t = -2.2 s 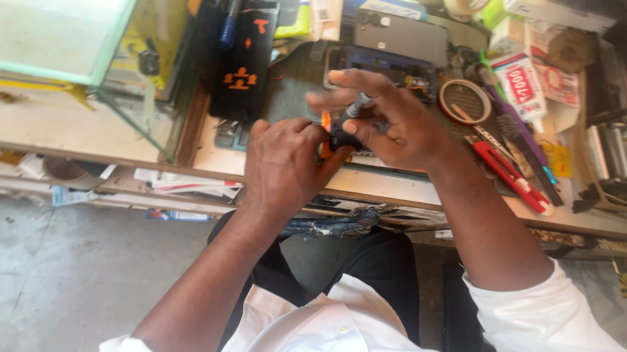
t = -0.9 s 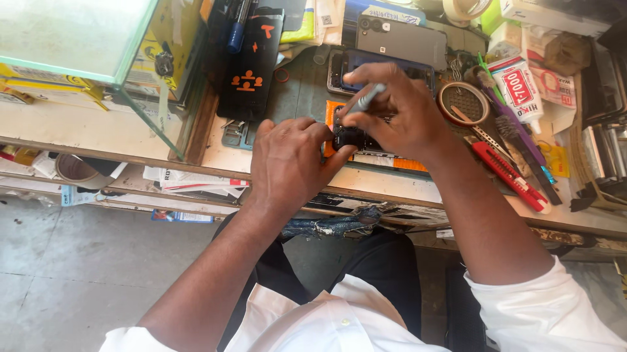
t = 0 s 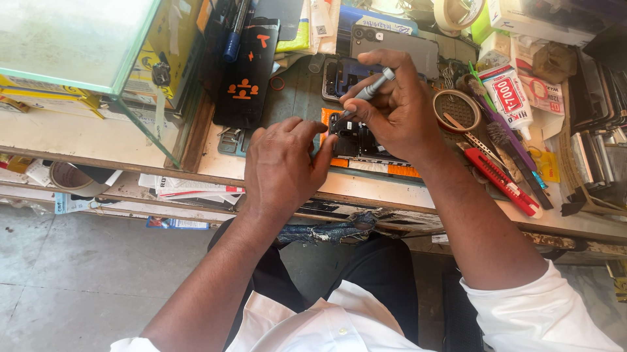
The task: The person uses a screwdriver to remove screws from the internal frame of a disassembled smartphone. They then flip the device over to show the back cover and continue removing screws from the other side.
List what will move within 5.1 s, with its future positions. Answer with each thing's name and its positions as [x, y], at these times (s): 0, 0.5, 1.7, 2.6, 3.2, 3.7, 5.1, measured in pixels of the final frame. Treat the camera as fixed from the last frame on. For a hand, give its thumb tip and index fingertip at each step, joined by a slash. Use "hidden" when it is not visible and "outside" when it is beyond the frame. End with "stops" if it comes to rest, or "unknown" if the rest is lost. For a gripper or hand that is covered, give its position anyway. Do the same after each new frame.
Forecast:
silver precision screwdriver: [367, 93] [365, 96] [367, 92] [365, 94] [367, 91] [357, 93] [349, 90]
left hand: [332, 138]/[319, 133] [324, 135]/[321, 131] [320, 124]/[315, 127] [307, 131]/[311, 130] [302, 124]/[319, 113] [343, 150]/[315, 125] [340, 155]/[314, 141]
right hand: [349, 103]/[364, 61] [348, 109]/[364, 64] [358, 105]/[376, 57] [357, 108]/[376, 58] [353, 104]/[377, 58] [341, 107]/[356, 60] [329, 106]/[339, 57]

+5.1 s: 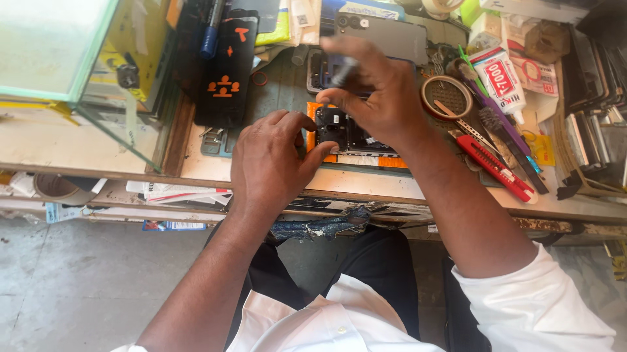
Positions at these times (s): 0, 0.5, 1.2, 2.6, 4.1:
silver precision screwdriver: [339, 78] [331, 83] [387, 95] [398, 75] [421, 70]
opened black smartphone with DIALAX screen film: [360, 136] [360, 136] [360, 136] [373, 91] [344, 77]
left hand: [334, 147]/[307, 134] [331, 146]/[304, 135] [329, 140]/[303, 127] [359, 139]/[316, 75] [373, 126]/[296, 54]
right hand: [320, 96]/[327, 45] [319, 107]/[321, 53] [367, 142]/[360, 96] [397, 105]/[368, 59] [382, 82]/[377, 78]

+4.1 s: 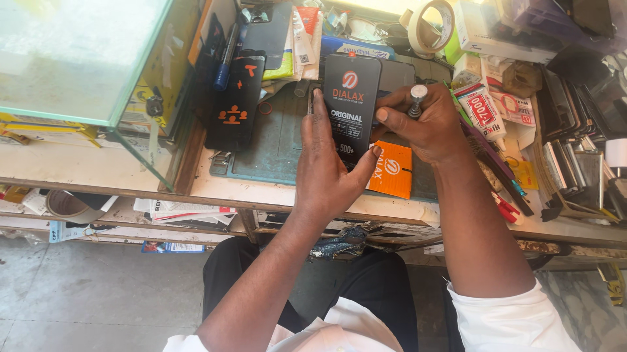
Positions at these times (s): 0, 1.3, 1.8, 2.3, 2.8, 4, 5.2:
silver precision screwdriver: [415, 104] [412, 105] [415, 103] [415, 103] [411, 103] [374, 104] [358, 154]
opened black smartphone with DIALAX screen film: [350, 110] [348, 111] [348, 111] [349, 110] [346, 110] [337, 112] [343, 163]
left hand: [374, 152]/[307, 90] [375, 153]/[303, 88] [381, 153]/[307, 87] [380, 154]/[308, 88] [372, 153]/[309, 86] [359, 155]/[274, 85] [307, 186]/[290, 159]
right hand: [382, 114]/[378, 110] [382, 116]/[378, 110] [385, 114]/[383, 109] [385, 116]/[383, 110] [380, 117]/[377, 109] [369, 123]/[354, 78] [340, 192]/[334, 142]

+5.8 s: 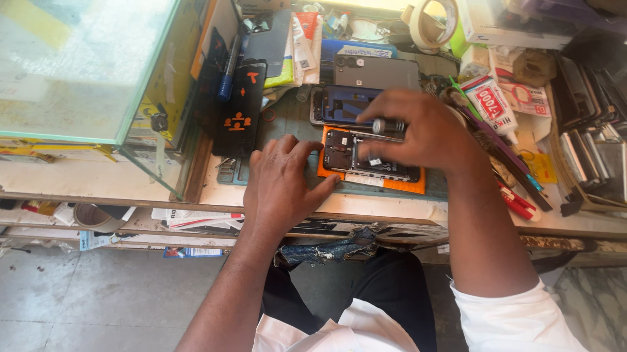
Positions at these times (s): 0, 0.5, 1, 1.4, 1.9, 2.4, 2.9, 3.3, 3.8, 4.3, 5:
silver precision screwdriver: [388, 126] [421, 74] [424, 65] [422, 77] [450, 67] [437, 51] [440, 49] [446, 44] [451, 41] [421, 81] [374, 115]
left hand: [334, 181]/[316, 147] [330, 179]/[320, 159] [371, 98]/[367, 95] [367, 125]/[372, 124] [375, 119]/[375, 119] [376, 86]/[381, 85] [393, 75]/[389, 80] [394, 72]/[390, 79] [394, 70]/[389, 75] [360, 87]/[358, 76] [335, 117]/[331, 96]
right hand: [362, 158]/[363, 123] [403, 65]/[406, 62] [427, 29]/[415, 40] [422, 52]/[411, 62] [454, 53]/[439, 54] [440, 43]/[429, 46] [446, 37]/[472, 13] [452, 33]/outside [437, 44]/[471, 2] [408, 93]/[435, 31] [361, 129]/[359, 85]

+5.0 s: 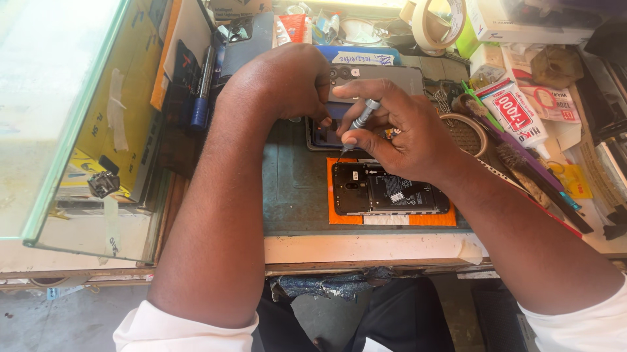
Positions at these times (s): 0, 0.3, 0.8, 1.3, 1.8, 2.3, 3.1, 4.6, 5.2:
silver precision screwdriver: [359, 122] [357, 126] [356, 126] [355, 125] [351, 129] [352, 129] [420, 60] [419, 57] [437, 46]
left hand: [318, 124]/[313, 103] [319, 126]/[315, 102] [317, 115]/[315, 94] [315, 119]/[314, 97] [312, 112]/[314, 96] [313, 111]/[316, 97] [328, 112]/[337, 96] [362, 93]/[357, 95] [370, 95]/[373, 85]
right hand: [346, 137]/[341, 91] [344, 140]/[335, 93] [341, 140]/[330, 100] [335, 152]/[341, 102] [332, 153]/[328, 108] [333, 151]/[329, 105] [404, 68]/[432, 17] [402, 67]/[430, 15] [423, 50]/[466, 4]

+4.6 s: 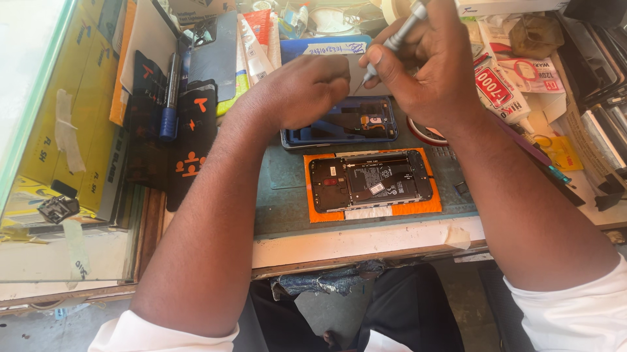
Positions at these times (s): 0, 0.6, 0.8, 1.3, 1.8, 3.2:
silver precision screwdriver: [395, 41] [411, 27] [410, 27] [409, 30] [401, 29] [332, 159]
left hand: [342, 85]/[337, 88] [349, 86]/[351, 75] [348, 80]/[356, 76] [350, 72]/[358, 75] [349, 68]/[353, 74] [313, 124]/[319, 114]
right hand: [378, 53]/outside [397, 33]/outside [398, 34]/outside [393, 37]/outside [386, 46]/outside [325, 190]/[310, 143]

